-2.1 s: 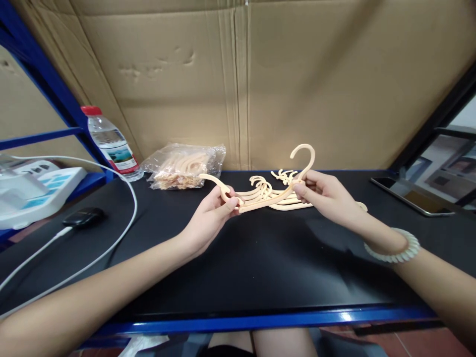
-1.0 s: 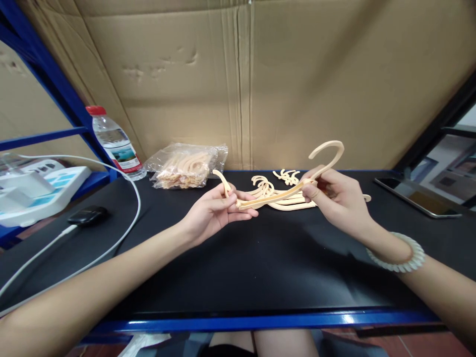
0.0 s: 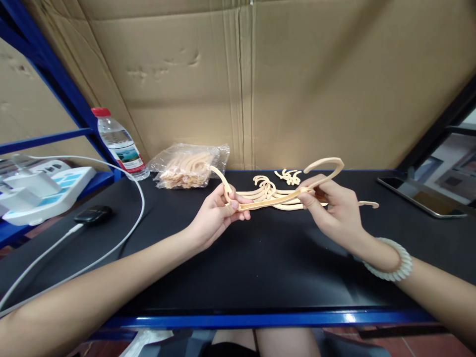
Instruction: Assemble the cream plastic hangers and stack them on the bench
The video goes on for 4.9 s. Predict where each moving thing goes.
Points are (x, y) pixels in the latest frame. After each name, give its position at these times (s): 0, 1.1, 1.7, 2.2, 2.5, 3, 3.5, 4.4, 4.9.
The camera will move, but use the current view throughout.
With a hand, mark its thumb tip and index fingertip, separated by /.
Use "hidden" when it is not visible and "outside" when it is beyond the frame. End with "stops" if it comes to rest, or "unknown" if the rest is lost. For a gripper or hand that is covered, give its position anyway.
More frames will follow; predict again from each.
cream plastic hanger: (301, 190) (299, 193) (299, 189) (300, 187) (300, 189) (287, 209) (280, 221) stops
cream hanger end piece: (225, 185) (211, 191) (210, 191) (215, 179) (226, 196) hidden hidden (208, 228) (208, 228)
left hand: (245, 205)/(232, 199) (247, 203)/(226, 203) (249, 203)/(236, 191) (228, 183)/(223, 182) (205, 169)/(201, 173) (245, 230)/(243, 227) (234, 232)/(234, 236) (244, 210)/(247, 190) (244, 202)/(248, 189)
right hand: (301, 192)/(302, 199) (299, 196)/(300, 204) (297, 188)/(300, 197) (294, 185)/(299, 191) (294, 188)/(299, 193) (283, 208)/(293, 215) (281, 217)/(287, 222) (326, 194)/(318, 184) (311, 203)/(303, 192)

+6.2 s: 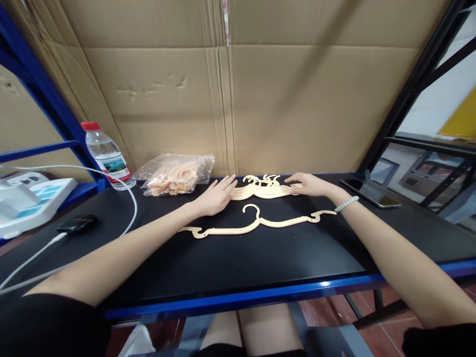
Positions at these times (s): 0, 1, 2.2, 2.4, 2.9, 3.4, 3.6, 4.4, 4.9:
cream plastic hanger: (259, 219) (265, 211) stops
cream hanger end piece: (195, 230) (208, 215) stops
stack of cream plastic hangers: (257, 190) (246, 188) stops
cream hanger end piece: hidden hidden hidden (273, 179) (280, 164) (224, 200) (220, 197) (204, 193) (203, 193)
left hand: (232, 196)/(238, 184) (217, 220)/(214, 222) (217, 215)/(218, 216) (218, 215)/(219, 216) (219, 210)/(222, 207) (233, 211)/(233, 205) (229, 202)/(230, 194) (220, 195)/(216, 191) (218, 193)/(214, 191)
right hand: (288, 191)/(283, 185) (314, 215)/(312, 212) (271, 181)/(276, 180) (273, 179)/(276, 177) (286, 162)/(285, 163) (235, 196)/(237, 195) (229, 199)/(234, 198) (273, 196)/(273, 197) (278, 188)/(277, 191)

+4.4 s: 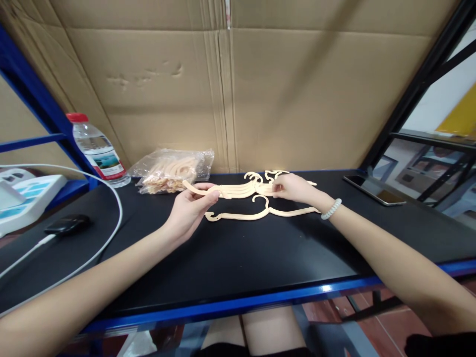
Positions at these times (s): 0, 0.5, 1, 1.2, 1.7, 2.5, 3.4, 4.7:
cream plastic hanger: (263, 188) (260, 183) (278, 170) (281, 168) (276, 176) (275, 181) (276, 181) (267, 185)
left hand: (222, 193)/(217, 189) (219, 191)/(215, 188) (214, 184)/(218, 180) (214, 184)/(220, 181) (223, 197)/(222, 193) (221, 193)/(216, 191) (223, 198)/(219, 198) (221, 200)/(211, 200)
right hand: (275, 193)/(276, 194) (281, 185)/(280, 188) (287, 179)/(276, 178) (280, 175)/(274, 177) (274, 178)/(278, 186) (273, 183)/(267, 184) (273, 185)/(265, 186) (263, 189)/(266, 204)

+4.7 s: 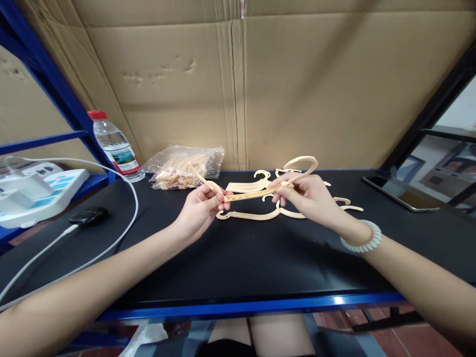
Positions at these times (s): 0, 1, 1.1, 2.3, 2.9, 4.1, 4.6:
cream hanger end piece: (210, 184) (202, 190) (202, 192) (215, 197) (219, 205) (233, 188) (234, 188)
cream plastic hanger: (280, 184) (283, 180) (283, 180) (287, 185) (294, 180) (305, 180) (304, 185)
left hand: (232, 199)/(222, 198) (238, 197)/(231, 196) (238, 197)/(231, 197) (245, 201)/(240, 202) (250, 207)/(246, 207) (248, 209)/(238, 200) (248, 208)/(241, 200)
right hand: (276, 188)/(279, 205) (276, 179)/(279, 182) (277, 179)/(281, 181) (251, 208)/(249, 206) (251, 203)/(251, 214) (261, 205)/(260, 215) (264, 205)/(260, 217)

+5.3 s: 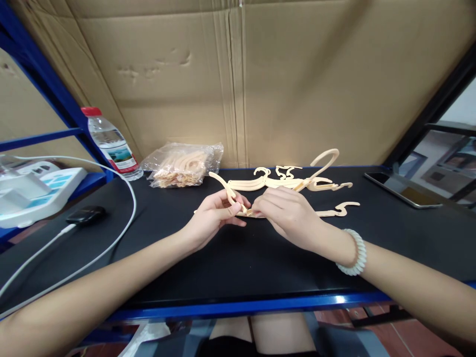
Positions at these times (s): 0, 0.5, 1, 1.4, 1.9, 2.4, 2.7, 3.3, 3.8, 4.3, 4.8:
cream hanger end piece: (229, 191) (230, 191) (223, 192) (235, 187) (240, 186) (239, 186) (239, 187) (235, 191) (236, 192) (227, 196) (214, 188)
cream plastic hanger: (306, 182) (308, 184) (314, 185) (318, 188) (316, 188) (316, 188) (314, 187) (315, 190) (314, 188) (317, 193) (298, 181)
left hand: (249, 207)/(244, 207) (251, 208)/(242, 208) (247, 207)/(237, 209) (249, 202)/(246, 205) (252, 204)/(245, 207) (254, 205)/(246, 207) (253, 206)/(245, 210) (253, 210)/(247, 212) (254, 209)/(245, 213) (252, 211)/(245, 214) (240, 198)/(232, 200)
right hand: (259, 208)/(258, 217) (259, 209)/(256, 220) (256, 210)/(253, 220) (263, 206)/(257, 217) (262, 208)/(255, 219) (263, 208)/(255, 221) (262, 209)/(256, 222) (261, 213)/(257, 224) (262, 212)/(256, 225) (262, 209)/(257, 219) (262, 199)/(260, 201)

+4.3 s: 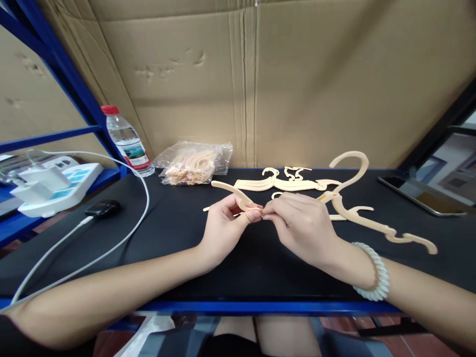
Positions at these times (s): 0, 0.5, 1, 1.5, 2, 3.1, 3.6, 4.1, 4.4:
cream plastic hanger: (335, 217) (335, 217) (335, 217) (335, 217) (335, 217) (293, 205) (284, 204) stops
cream hanger end piece: (206, 209) (206, 209) (206, 209) hidden hidden hidden hidden (225, 204) (225, 204)
cream hanger end piece: (239, 194) (226, 186) (234, 193) (231, 212) (227, 216) (238, 221) (228, 216) (220, 211) (220, 211)
cream plastic hanger: (332, 195) (311, 182) (303, 180) (293, 206) (291, 206) (293, 213) (284, 209) stops
left hand: (264, 211)/(256, 213) (252, 197)/(243, 199) (225, 180)/(215, 176) (236, 218)/(227, 218) (233, 221)/(225, 218) (249, 225)/(254, 214) (242, 214)/(248, 212) (222, 217)/(231, 204) (224, 215)/(231, 205)
right hand: (274, 209)/(268, 219) (273, 199)/(271, 201) (288, 194)/(276, 200) (269, 213)/(266, 216) (283, 196)/(279, 194) (318, 229)/(313, 217) (321, 207)/(313, 204) (353, 224)/(334, 209) (353, 221)/(336, 211)

